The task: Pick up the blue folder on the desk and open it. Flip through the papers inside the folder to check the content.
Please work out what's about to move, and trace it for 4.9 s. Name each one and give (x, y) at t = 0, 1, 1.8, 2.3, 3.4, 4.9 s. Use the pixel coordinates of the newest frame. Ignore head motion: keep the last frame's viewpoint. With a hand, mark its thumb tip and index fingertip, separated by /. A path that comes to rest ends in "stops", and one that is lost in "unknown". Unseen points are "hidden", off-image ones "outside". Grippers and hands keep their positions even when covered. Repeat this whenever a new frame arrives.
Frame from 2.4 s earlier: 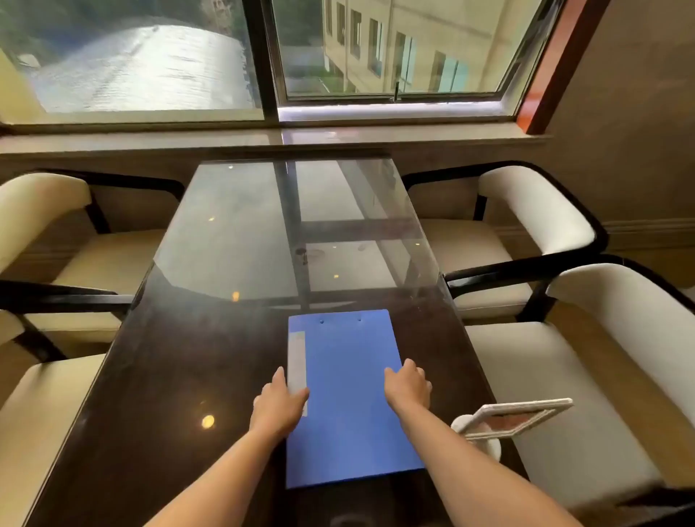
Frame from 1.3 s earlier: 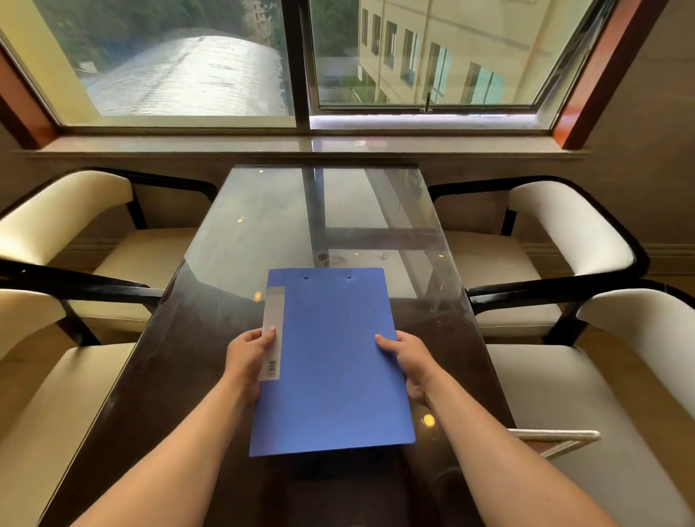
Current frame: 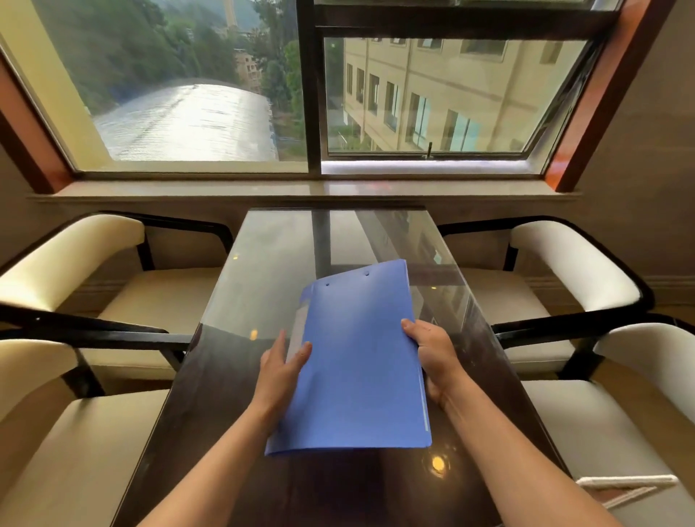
blue folder with clipped menu pages: (354, 361) (367, 348) (358, 337) (355, 348) (306, 340) (300, 370)
left hand: (310, 343)/(293, 331) (341, 418)/(341, 360) (339, 416)/(336, 356) (297, 371)/(308, 341) (224, 354)/(230, 345) (292, 413)/(304, 408)
right hand: (404, 321)/(386, 329) (416, 328)/(390, 330) (414, 324)/(383, 320) (417, 326)/(384, 325) (416, 360)/(413, 338) (416, 347)/(404, 349)

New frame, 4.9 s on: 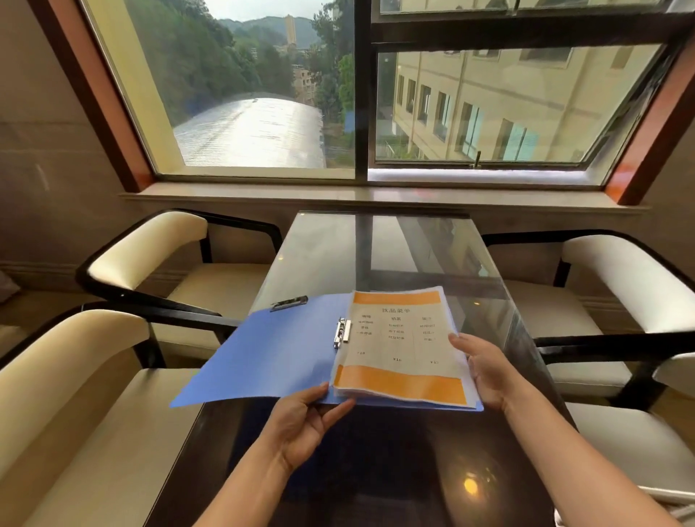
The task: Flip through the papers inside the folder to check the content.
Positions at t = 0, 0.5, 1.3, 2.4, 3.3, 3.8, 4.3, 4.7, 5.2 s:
blue folder with clipped menu pages: (339, 350) (335, 380) (327, 337) (337, 334) (336, 340) (340, 343) (344, 343) (329, 331) (334, 326)
left hand: (329, 385)/(340, 384) (331, 421)/(340, 421) (325, 393)/(341, 393) (334, 387)/(351, 389) (333, 383)/(344, 374) (350, 389)/(366, 369) (328, 361)/(348, 351) (309, 350)/(333, 343) (311, 351)/(339, 343)
right hand: (449, 341)/(437, 342) (445, 408)/(443, 374) (445, 371)/(441, 349) (446, 352)/(450, 340) (410, 319)/(379, 318) (341, 369)/(329, 350) (341, 376)/(342, 337) (440, 361)/(455, 345) (441, 366)/(456, 337)

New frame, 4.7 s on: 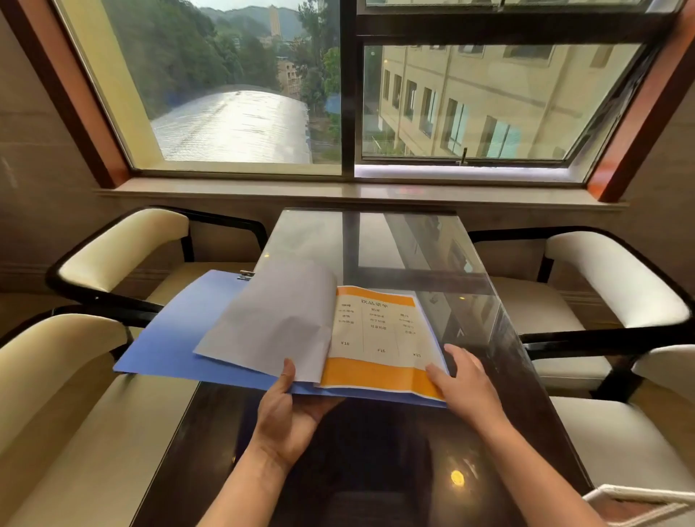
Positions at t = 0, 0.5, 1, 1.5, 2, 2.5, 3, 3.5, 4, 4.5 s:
left hand: (294, 357)/(319, 348) (296, 358)/(325, 348) (299, 381)/(324, 377) (297, 377)/(324, 374) (297, 376)/(323, 374) (295, 380)/(314, 375) (292, 383)/(319, 381) (290, 386)/(311, 384) (288, 375)/(312, 371) (293, 376)/(316, 372)
right hand: (429, 365)/(444, 347) (430, 369)/(445, 339) (418, 374)/(436, 339) (424, 361)/(431, 339) (431, 353)/(432, 354) (429, 353)/(432, 341) (422, 371)/(421, 343) (429, 336)/(409, 347) (420, 354)/(398, 329) (422, 306)/(416, 303)

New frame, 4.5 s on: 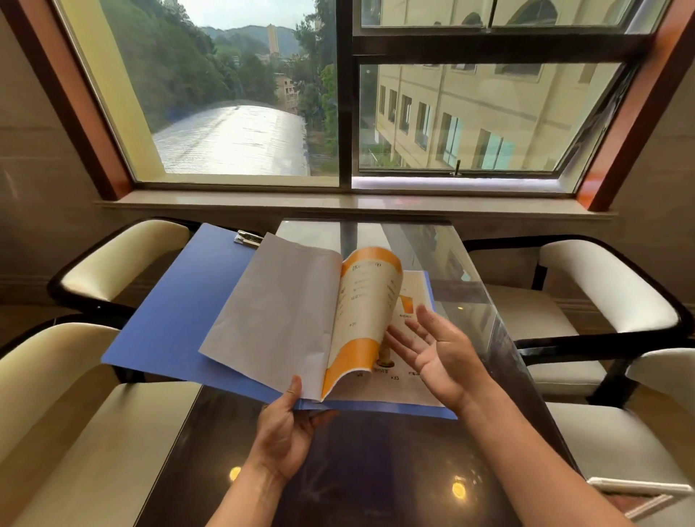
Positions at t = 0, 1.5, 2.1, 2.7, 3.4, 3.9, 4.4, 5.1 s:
blue folder with clipped menu pages: (313, 330) (314, 332) (322, 336) (333, 335) (318, 325) (316, 311) (313, 316) (324, 324)
left hand: (294, 377)/(316, 373) (293, 377)/(313, 369) (303, 380)/(330, 371) (338, 412)/(338, 362) (298, 369)/(314, 354) (307, 356)/(329, 346) (299, 361)/(315, 346) (306, 364)/(321, 347)
right hand: (417, 308)/(411, 306) (426, 316)/(427, 333) (358, 314)/(348, 297) (312, 371)/(322, 327) (376, 361)/(385, 323) (384, 379)/(402, 333) (369, 352)/(390, 304) (330, 379)/(346, 318)

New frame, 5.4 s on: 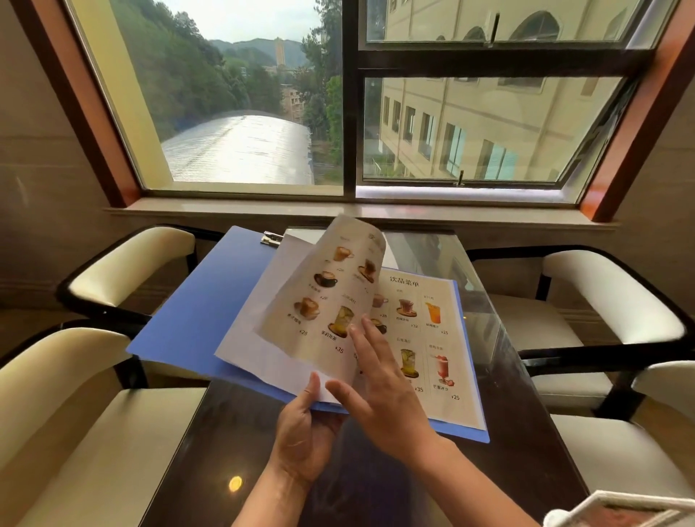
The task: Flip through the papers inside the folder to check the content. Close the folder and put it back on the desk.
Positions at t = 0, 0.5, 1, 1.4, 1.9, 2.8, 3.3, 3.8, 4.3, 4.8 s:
blue folder with clipped menu pages: (330, 332) (337, 337) (337, 338) (336, 346) (339, 361) (333, 374) (346, 394) (359, 415) (361, 420) (362, 421)
left hand: (311, 372)/(332, 358) (330, 381)/(337, 353) (331, 360)/(354, 349) (325, 384)/(340, 362) (316, 402)/(327, 381) (288, 417)/(280, 407) (255, 422)/(213, 420) (251, 454)/(237, 433) (266, 470)/(256, 446) (270, 474)/(257, 455)
right hand: (328, 378)/(354, 319) (322, 374)/(344, 320) (321, 367)/(315, 356) (345, 345)/(346, 326) (385, 347)/(393, 323) (436, 377)/(435, 362) (452, 388)/(450, 373) (453, 399)/(446, 380) (451, 402)/(444, 381) (450, 405)/(448, 395)

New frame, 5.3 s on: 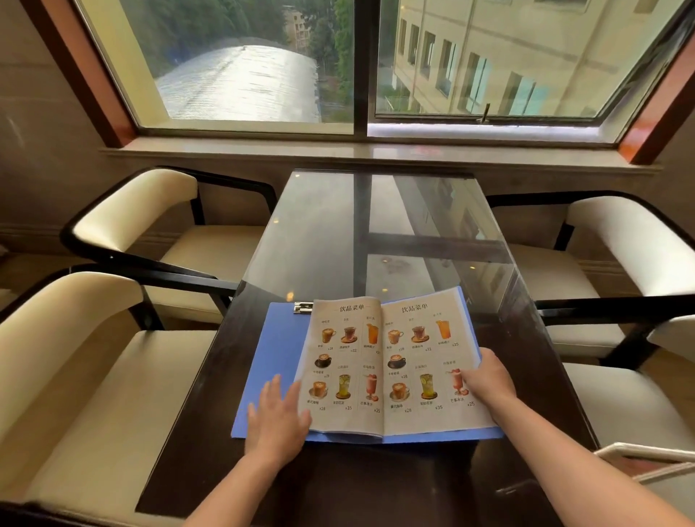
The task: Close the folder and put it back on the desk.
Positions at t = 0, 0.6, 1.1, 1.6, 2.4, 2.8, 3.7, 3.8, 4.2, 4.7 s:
blue folder with clipped menu pages: (367, 369) (364, 370) (358, 375) (353, 376) (354, 375) (354, 377) (361, 369) (369, 369) (398, 373) (405, 374)
left hand: (307, 407)/(299, 378) (377, 429)/(377, 392) (366, 432)/(361, 385) (331, 399)/(311, 372) (246, 387)/(226, 393) (236, 382)/(225, 402) (264, 353)/(267, 353) (278, 344)/(286, 344) (378, 344)/(375, 326) (450, 396)/(428, 364)
right hand: (459, 372)/(465, 360) (458, 375)/(467, 362) (452, 379)/(463, 369) (450, 398)/(460, 389) (474, 389)/(477, 383) (472, 390)/(476, 386) (457, 392)/(461, 391) (459, 392)/(462, 390) (463, 390)/(455, 397) (483, 382)/(459, 392)

